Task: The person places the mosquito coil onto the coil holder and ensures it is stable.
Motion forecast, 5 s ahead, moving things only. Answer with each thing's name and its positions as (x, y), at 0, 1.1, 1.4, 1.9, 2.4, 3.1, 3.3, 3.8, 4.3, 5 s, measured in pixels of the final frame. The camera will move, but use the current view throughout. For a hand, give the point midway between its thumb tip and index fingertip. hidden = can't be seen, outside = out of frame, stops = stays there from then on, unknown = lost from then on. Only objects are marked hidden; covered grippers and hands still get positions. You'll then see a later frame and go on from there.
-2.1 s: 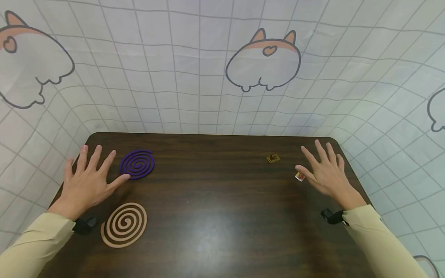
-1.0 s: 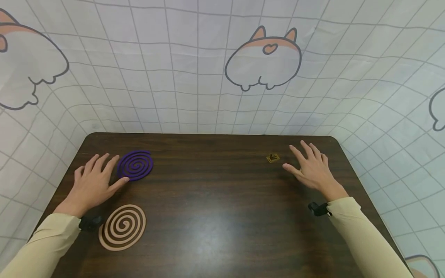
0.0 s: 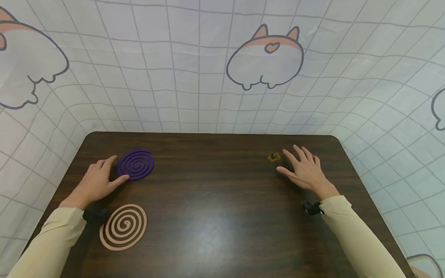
left hand: (126, 165) (134, 163) (134, 162) (134, 162) (136, 164) (134, 162) (133, 162) (133, 160) (134, 160) (136, 160)

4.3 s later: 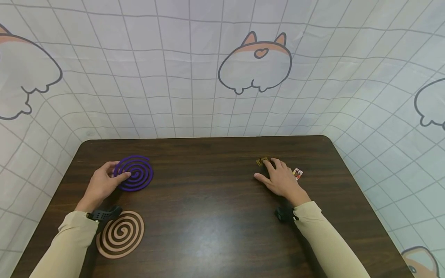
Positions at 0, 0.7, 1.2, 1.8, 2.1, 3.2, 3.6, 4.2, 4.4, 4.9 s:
purple mosquito coil: (133, 173) (135, 174) (136, 173) (139, 174) (143, 173) (158, 172) (164, 170) (172, 170) (177, 170) (186, 169)
small brass coil holder: (263, 161) (263, 164) (263, 166) (261, 167) (257, 168) (249, 168) (246, 167) (240, 167) stops
left hand: (129, 166) (132, 166) (133, 166) (137, 166) (141, 165) (156, 164) (162, 163) (169, 163) (173, 162) (182, 163)

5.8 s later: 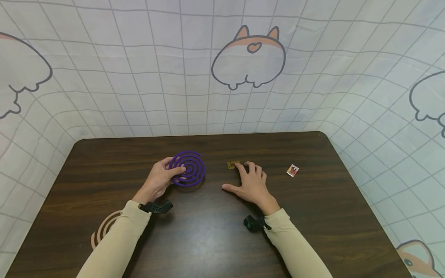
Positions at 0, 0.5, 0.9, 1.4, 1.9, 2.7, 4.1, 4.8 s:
purple mosquito coil: (187, 168) (189, 168) (190, 168) (195, 167) (198, 165) (205, 164) (215, 164) (219, 161)
left hand: (185, 163) (187, 163) (188, 163) (192, 162) (196, 160) (202, 158) (214, 159) (218, 156)

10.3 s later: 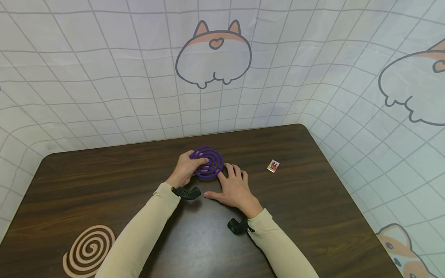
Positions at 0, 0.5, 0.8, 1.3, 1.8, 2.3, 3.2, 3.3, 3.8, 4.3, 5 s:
left hand: (206, 156) (206, 156) (205, 155) (205, 155) (205, 156) (206, 156) (205, 154) (205, 154) (203, 154) (199, 154) (195, 153)

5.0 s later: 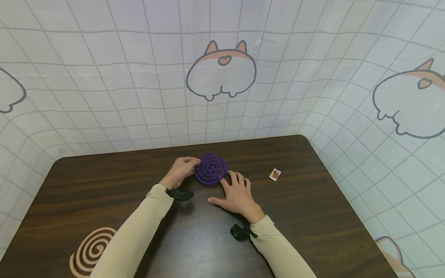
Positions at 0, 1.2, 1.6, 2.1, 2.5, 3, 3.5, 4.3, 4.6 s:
left hand: (200, 160) (185, 160) (178, 162) (168, 164) (163, 167) (151, 169) (135, 172) (112, 186) (104, 197)
right hand: (214, 187) (213, 186) (213, 186) (220, 186) (227, 183) (241, 174) (259, 165) (277, 166) (278, 171)

